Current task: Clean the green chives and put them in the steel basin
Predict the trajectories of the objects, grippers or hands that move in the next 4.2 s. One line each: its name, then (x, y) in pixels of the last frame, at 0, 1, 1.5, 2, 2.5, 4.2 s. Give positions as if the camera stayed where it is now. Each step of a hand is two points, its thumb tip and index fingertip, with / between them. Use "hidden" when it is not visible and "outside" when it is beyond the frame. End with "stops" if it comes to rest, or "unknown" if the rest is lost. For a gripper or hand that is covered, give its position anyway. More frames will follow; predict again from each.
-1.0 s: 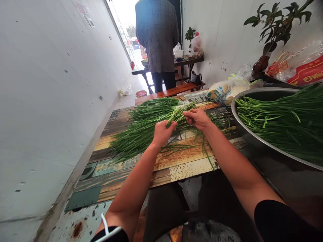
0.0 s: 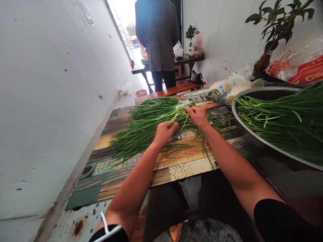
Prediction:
small bunch of green chives: (161, 132) (156, 128) (158, 130) (155, 129) (157, 129) (160, 131)
left hand: (179, 124)/(179, 129) (170, 119)/(168, 121) (174, 125)/(174, 125) (171, 121)/(170, 122) (168, 119)/(167, 118) (177, 123)/(175, 127)
right hand: (185, 107)/(190, 118) (184, 122)/(183, 121) (181, 120)/(183, 118) (186, 118)/(185, 116) (185, 109)/(185, 109) (185, 115)/(180, 104)

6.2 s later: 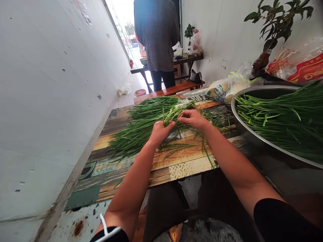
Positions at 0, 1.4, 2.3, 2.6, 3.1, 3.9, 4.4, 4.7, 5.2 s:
left hand: (176, 124)/(176, 125) (174, 124)/(174, 123) (170, 119)/(170, 118) (173, 120)/(174, 120) (175, 121)/(175, 119) (176, 123)/(175, 127) (170, 119)/(171, 123) (174, 121)/(174, 124) (175, 122)/(175, 125)
right hand: (178, 119)/(178, 120) (183, 115)/(184, 121) (181, 121)/(181, 120) (182, 118)/(182, 115) (178, 117)/(177, 117) (176, 123)/(178, 125) (180, 115)/(183, 116) (175, 119)/(178, 120) (187, 109)/(189, 113)

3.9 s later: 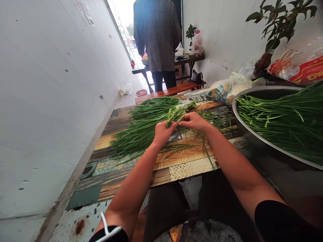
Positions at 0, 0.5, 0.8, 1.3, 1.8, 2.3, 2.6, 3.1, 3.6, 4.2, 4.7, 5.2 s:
left hand: (176, 124)/(176, 127) (171, 120)/(172, 123) (175, 122)/(174, 125) (175, 122)/(176, 126) (174, 122)/(174, 125) (174, 122)/(174, 125) (174, 122)/(174, 125) (168, 117)/(170, 122) unknown
right hand: (177, 124)/(179, 125) (181, 115)/(183, 117) (176, 120)/(178, 121) (188, 110)/(190, 114) (176, 120)/(177, 123) (180, 111)/(184, 112) (184, 106)/(188, 110) (191, 110)/(193, 111) (189, 122)/(189, 122) (180, 118)/(181, 120) (188, 113)/(191, 119) (179, 122)/(183, 125)

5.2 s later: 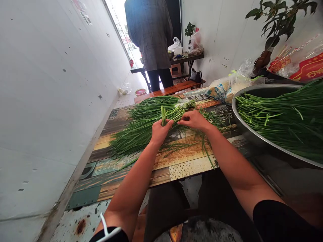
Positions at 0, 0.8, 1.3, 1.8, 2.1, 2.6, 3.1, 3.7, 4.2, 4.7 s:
left hand: (173, 121)/(172, 123) (168, 117)/(170, 121) (175, 121)/(175, 122) (174, 122)/(174, 123) (174, 122)/(173, 123) (173, 121)/(172, 124) (174, 122)/(173, 125) (172, 120)/(171, 124) (164, 116)/(165, 119) (168, 116)/(166, 116)
right hand: (178, 121)/(182, 124) (188, 122)/(189, 123) (179, 116)/(182, 118) (181, 118)/(183, 120) (188, 114)/(187, 111) (175, 118)/(177, 123) (185, 109)/(187, 114) (186, 114)/(181, 111) (194, 109)/(195, 110) (185, 113)/(183, 115)

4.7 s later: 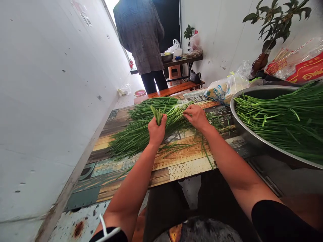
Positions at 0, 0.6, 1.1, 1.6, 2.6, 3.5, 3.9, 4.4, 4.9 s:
left hand: (167, 116)/(166, 116) (174, 123)/(174, 121) (169, 119)/(169, 120) (174, 121)/(173, 125) (168, 117)/(168, 123) (176, 123)/(174, 127) (177, 123)/(174, 129) (173, 122)/(171, 127) (173, 123)/(170, 129)
right hand: (184, 114)/(183, 116) (179, 113)/(179, 111) (183, 112)/(181, 113) (176, 114)/(179, 115) (186, 124)/(187, 124) (176, 115)/(182, 121) (192, 107)/(194, 112) (179, 121)/(183, 126) (179, 120)/(181, 125)

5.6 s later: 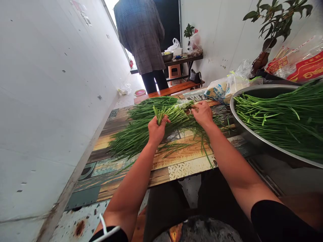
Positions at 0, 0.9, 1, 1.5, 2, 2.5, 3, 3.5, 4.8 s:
left hand: (166, 116)/(168, 121) (171, 119)/(169, 122) (172, 120)/(171, 124) (172, 121)/(171, 125) (165, 116)/(166, 116) (164, 115)/(163, 115) (171, 120)/(171, 123) stops
right hand: (191, 108)/(192, 109) (176, 119)/(175, 121) (176, 120)/(176, 121) (180, 110)/(184, 117) (183, 111)/(181, 109) (178, 114)/(178, 115) (177, 109)/(178, 114) (183, 109)/(183, 113) (176, 112)/(179, 115)

